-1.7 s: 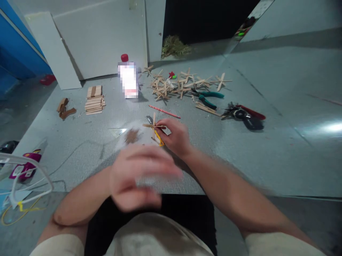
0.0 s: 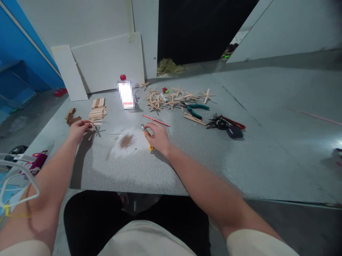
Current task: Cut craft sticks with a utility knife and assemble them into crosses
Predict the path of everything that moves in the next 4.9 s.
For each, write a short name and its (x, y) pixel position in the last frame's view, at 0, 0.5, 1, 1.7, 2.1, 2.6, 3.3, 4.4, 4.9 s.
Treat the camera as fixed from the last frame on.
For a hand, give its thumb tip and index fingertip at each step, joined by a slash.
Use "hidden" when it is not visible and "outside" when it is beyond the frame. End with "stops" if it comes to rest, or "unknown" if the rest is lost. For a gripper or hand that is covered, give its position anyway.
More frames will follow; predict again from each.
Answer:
wooden craft stick cross: (127, 124) (138, 127) (140, 128) (149, 82) (140, 85) (139, 87) stops
yellow and black utility knife: (148, 139) (148, 139) (148, 139) (148, 139) (148, 139) (148, 139) (145, 136) (156, 123) (157, 123)
right hand: (146, 132)/(143, 130) (144, 132)/(138, 126) (144, 134)/(141, 131) (148, 83)/(151, 79) (139, 85)/(141, 82) unknown

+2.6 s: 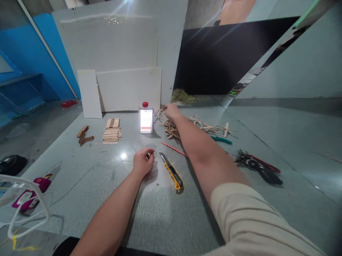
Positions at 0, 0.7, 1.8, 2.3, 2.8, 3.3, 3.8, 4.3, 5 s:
yellow and black utility knife: (172, 173) (169, 168) (179, 153) (180, 154) (185, 154) (192, 159) stops
red pencil: (174, 149) (174, 149) (174, 149) (174, 149) (174, 149) (174, 149) (186, 150) (198, 156) (203, 161)
flat wooden craft stick: hidden hidden hidden (111, 133) (133, 152) (162, 177) (166, 183) (164, 181) (163, 176)
left hand: (156, 154)/(153, 150) (149, 149)/(144, 143) unknown

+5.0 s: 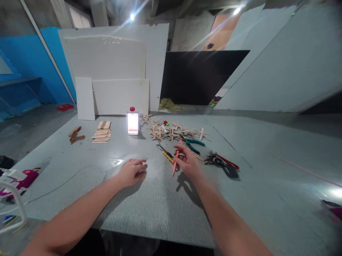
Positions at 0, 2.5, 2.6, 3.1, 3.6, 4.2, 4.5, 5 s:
red pencil: (177, 158) hidden (151, 178) (149, 168) (145, 159) (146, 143) (147, 137) (146, 148)
clear plastic triangle ruler: (117, 162) hidden hidden (144, 172) (144, 171) (144, 169) stops
left hand: (144, 174)/(147, 172) (141, 180)/(146, 175) (143, 179)/(146, 174) (146, 180)/(148, 171) (145, 181)/(148, 171) (145, 180)/(148, 171) (146, 179)/(149, 170) (144, 175)/(149, 168)

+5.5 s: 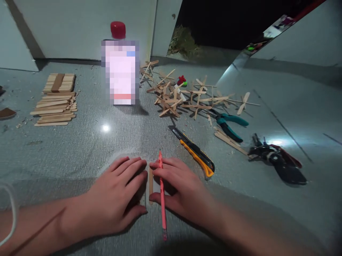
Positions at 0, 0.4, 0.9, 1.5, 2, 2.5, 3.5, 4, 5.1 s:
red pencil: (162, 193) (162, 193) (161, 194) (162, 193) (162, 199) (159, 200) (161, 198) stops
clear plastic triangle ruler: (144, 192) (141, 195) (142, 200) (141, 203) (143, 192) stops
left hand: (146, 205)/(149, 176) (138, 207)/(146, 177) (143, 216)/(148, 178) (144, 223)/(149, 177) (143, 202)/(146, 181) (146, 198)/(147, 178) (141, 197)/(147, 178) (144, 200)/(146, 178) (144, 199)/(145, 178)
right hand: (148, 197)/(150, 176) (149, 193)/(151, 174) (148, 194)/(150, 176) (148, 196)/(149, 176) (149, 198)/(150, 186) stops

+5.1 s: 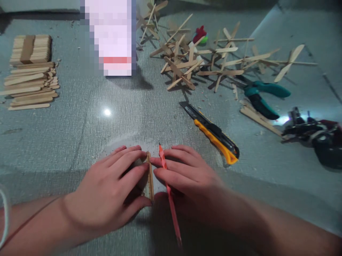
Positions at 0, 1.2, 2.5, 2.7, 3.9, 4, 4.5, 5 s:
red pencil: (170, 194) (171, 195) (219, 197) (227, 195) (223, 197) stops
left hand: (148, 192)/(148, 169) (150, 190)/(148, 161) (151, 191)/(148, 163) (150, 191)/(149, 164) stops
right hand: (154, 190)/(154, 177) (158, 185)/(156, 179) (196, 189)/(170, 183) (185, 180)/(174, 190) (170, 174)/(183, 188) (170, 174)/(183, 188) (172, 174)/(186, 189) (172, 174)/(186, 189)

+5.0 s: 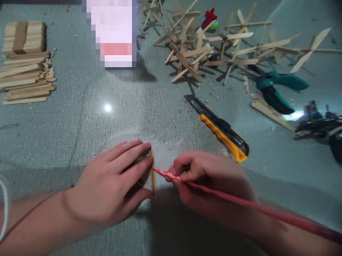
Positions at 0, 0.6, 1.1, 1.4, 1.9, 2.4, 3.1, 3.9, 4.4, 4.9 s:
red pencil: (232, 198) (231, 198) (231, 196) (232, 197) (232, 196) (232, 194) (233, 195) (190, 218) (186, 222) (188, 222)
clear plastic triangle ruler: (149, 179) (149, 180) (149, 180) (149, 180) (149, 180) (149, 181) (149, 180) (148, 182) (145, 178) (138, 169)
left hand: (151, 187)/(154, 160) (149, 186)/(154, 161) (150, 186)/(154, 160) (150, 187)/(154, 161) (151, 187)/(154, 160) (152, 187)/(153, 160) (152, 188)/(154, 161) (153, 187)/(151, 162) (149, 185)/(145, 167) (137, 201)/(147, 184)
right hand: (176, 172)/(192, 188) (175, 174)/(192, 192) (174, 173)/(192, 189) (175, 174)/(194, 192) (175, 174)/(194, 191) (175, 171)/(191, 189) (176, 174)/(193, 192) (175, 185)/(157, 177) (172, 192)/(155, 183) (169, 190)/(152, 181)

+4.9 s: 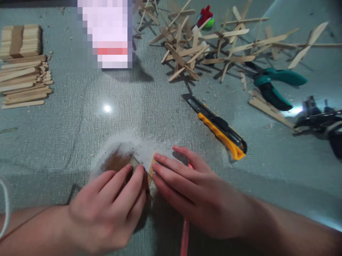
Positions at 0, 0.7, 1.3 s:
clear plastic triangle ruler: (137, 169) (144, 178) (146, 176)
left hand: (137, 201)/(146, 184) (134, 208)/(150, 189) (135, 204)/(151, 181)
right hand: (168, 189)/(151, 181) (170, 189)/(153, 185) (171, 189)/(157, 186)

